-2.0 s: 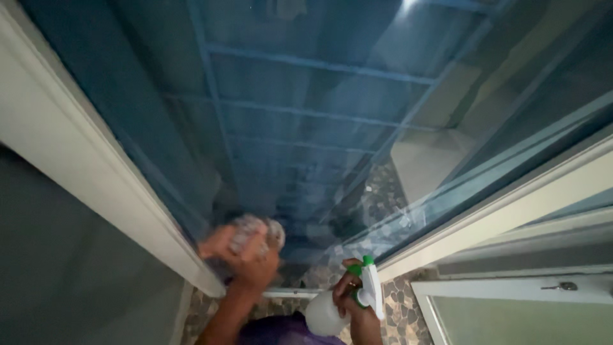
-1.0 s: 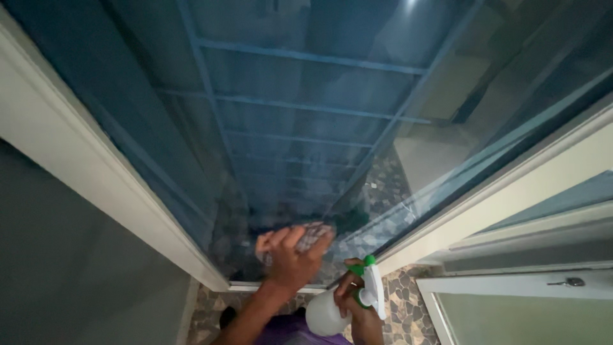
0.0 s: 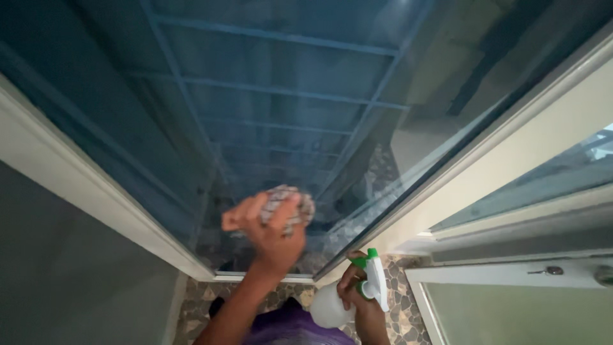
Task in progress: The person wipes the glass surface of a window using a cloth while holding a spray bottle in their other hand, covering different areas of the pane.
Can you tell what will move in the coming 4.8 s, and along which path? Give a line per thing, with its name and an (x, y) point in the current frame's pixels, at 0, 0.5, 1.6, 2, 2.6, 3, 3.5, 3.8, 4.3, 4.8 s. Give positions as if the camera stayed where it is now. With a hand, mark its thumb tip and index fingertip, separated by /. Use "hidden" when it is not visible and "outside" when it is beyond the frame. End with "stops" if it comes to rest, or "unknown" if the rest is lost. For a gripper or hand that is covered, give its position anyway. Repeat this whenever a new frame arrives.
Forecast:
checkered cloth: (283, 208) (289, 224) (335, 224) (341, 208) (307, 246) (305, 261) (296, 262) (298, 256) (301, 246) (296, 249)
white spray bottle with green nozzle: (348, 292) (349, 293) (349, 290) (346, 291) (337, 293) (322, 293) (309, 295) (311, 293) (310, 282) (300, 283)
left hand: (299, 209)/(299, 206) (298, 227)/(304, 223) (342, 233)/(351, 224) (351, 217)/(360, 212) (313, 248)/(309, 229) (305, 252)/(307, 235) (270, 249)/(297, 237) (281, 281)/(281, 239) (304, 311)/(290, 262) (298, 301)/(286, 255)
right hand: (343, 289)/(351, 254) (343, 290)/(350, 254) (346, 291)/(349, 253) (341, 288)/(347, 253) (329, 292)/(337, 257) (312, 298)/(326, 243) (302, 304)/(303, 266) (305, 298)/(303, 288) (299, 288)/(301, 271) (278, 291)/(309, 250)

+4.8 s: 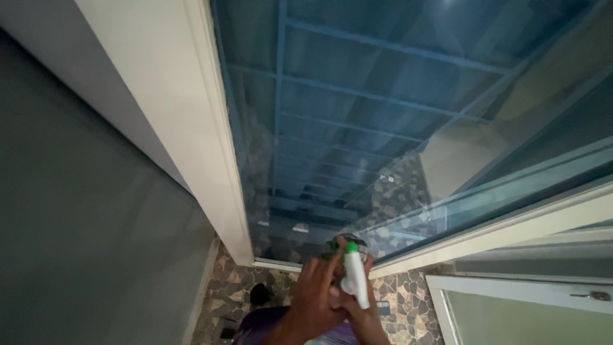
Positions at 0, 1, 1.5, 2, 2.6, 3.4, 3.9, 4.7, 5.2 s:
checkered cloth: (347, 246) (421, 246) (414, 246) (408, 234) (379, 228) (400, 228) (398, 234) (390, 240) (332, 215)
white spray bottle with green nozzle: (351, 280) (311, 272) (301, 272) (299, 280) (284, 275) (280, 274) (284, 278) (285, 283) (270, 281)
left hand: (348, 297)/(339, 251) (319, 280)/(316, 242) (313, 271)/(311, 248) (309, 280)/(307, 251) (293, 276)/(292, 254) (291, 274)/(293, 255) (294, 276)/(299, 257) (291, 285)/(296, 261) (280, 280)/(285, 259)
right hand: (330, 285)/(357, 249) (419, 254)/(444, 249) (409, 243)/(448, 243) (400, 233)/(438, 235) (376, 226)/(391, 222) (392, 229)/(394, 222) (394, 230)/(398, 225) (391, 239)/(395, 234) (321, 211)/(313, 200)

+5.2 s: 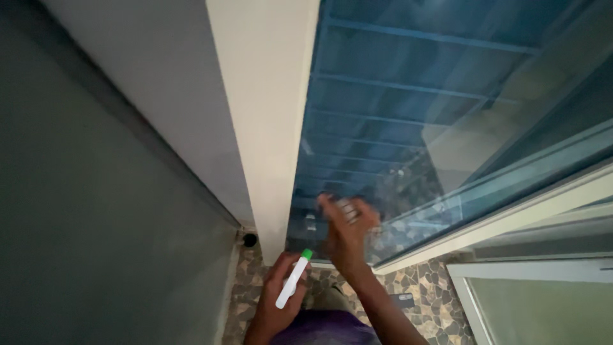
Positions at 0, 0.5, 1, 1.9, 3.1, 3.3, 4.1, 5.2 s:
checkered cloth: (349, 212) (381, 206) (395, 237) (356, 221) (384, 235) (394, 250) (418, 241) (393, 251)
white spray bottle with green nozzle: (292, 281) (298, 282) (314, 285) (306, 284) (321, 281) (323, 280) (330, 279) (328, 285)
left hand: (302, 279)/(306, 258) (305, 284)/(308, 260) (330, 280)/(328, 267) (323, 276)/(319, 266) (336, 275)/(334, 263) (340, 273)/(337, 261) (349, 271)/(345, 259) (346, 275)/(343, 265)
right hand: (338, 209)/(329, 199) (362, 201)/(364, 198) (401, 239)/(407, 223) (355, 223)/(364, 213) (383, 235)/(391, 227) (397, 244)/(403, 236) (418, 244)/(430, 230) (394, 249)/(396, 233)

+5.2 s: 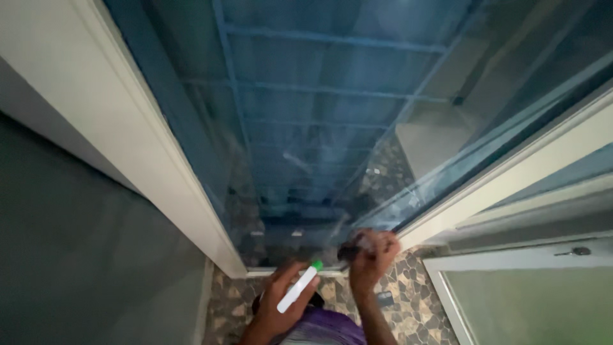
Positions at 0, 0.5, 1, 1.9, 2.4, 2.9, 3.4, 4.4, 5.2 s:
checkered cloth: (362, 246) (352, 238) (347, 236) (389, 227) (381, 237) (358, 241) (337, 241) (338, 259) (363, 245)
white spray bottle with green nozzle: (299, 287) (297, 286) (295, 282) (289, 280) (288, 280) (291, 281) (291, 276) (304, 281) (283, 282)
left hand: (315, 276)/(313, 266) (315, 275)/(311, 264) (313, 271)/(310, 261) (307, 270)/(305, 263) (308, 269)/(305, 260) (308, 268)/(306, 261) (311, 271)/(302, 245) (325, 273)/(319, 260) (300, 267)/(298, 262)
right hand: (364, 244)/(364, 228) (350, 236)/(347, 227) (343, 232)/(340, 226) (382, 227)/(385, 219) (375, 235)/(375, 226) (351, 236)/(348, 231) (336, 245)/(335, 229) (349, 261)/(347, 239) (350, 245)/(370, 236)

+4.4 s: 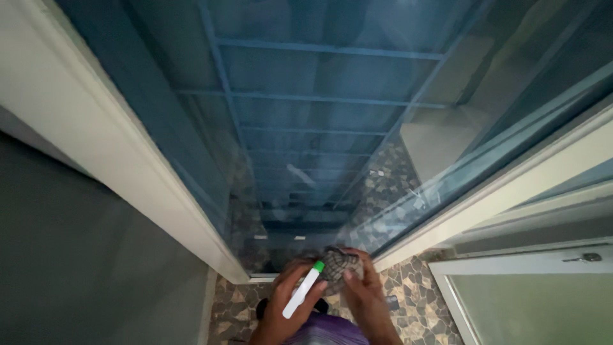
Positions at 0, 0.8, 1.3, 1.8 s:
checkered cloth: (337, 267) (362, 252) (310, 242) (320, 228)
white spray bottle with green nozzle: (303, 290) (282, 291) (278, 297) (271, 299)
left hand: (324, 282)/(317, 269) (299, 277)/(297, 271) (296, 282)/(295, 273) (288, 283)/(287, 274)
right hand: (348, 269)/(347, 247) (350, 252)/(369, 244) (299, 246)/(312, 234) (309, 227)/(328, 224)

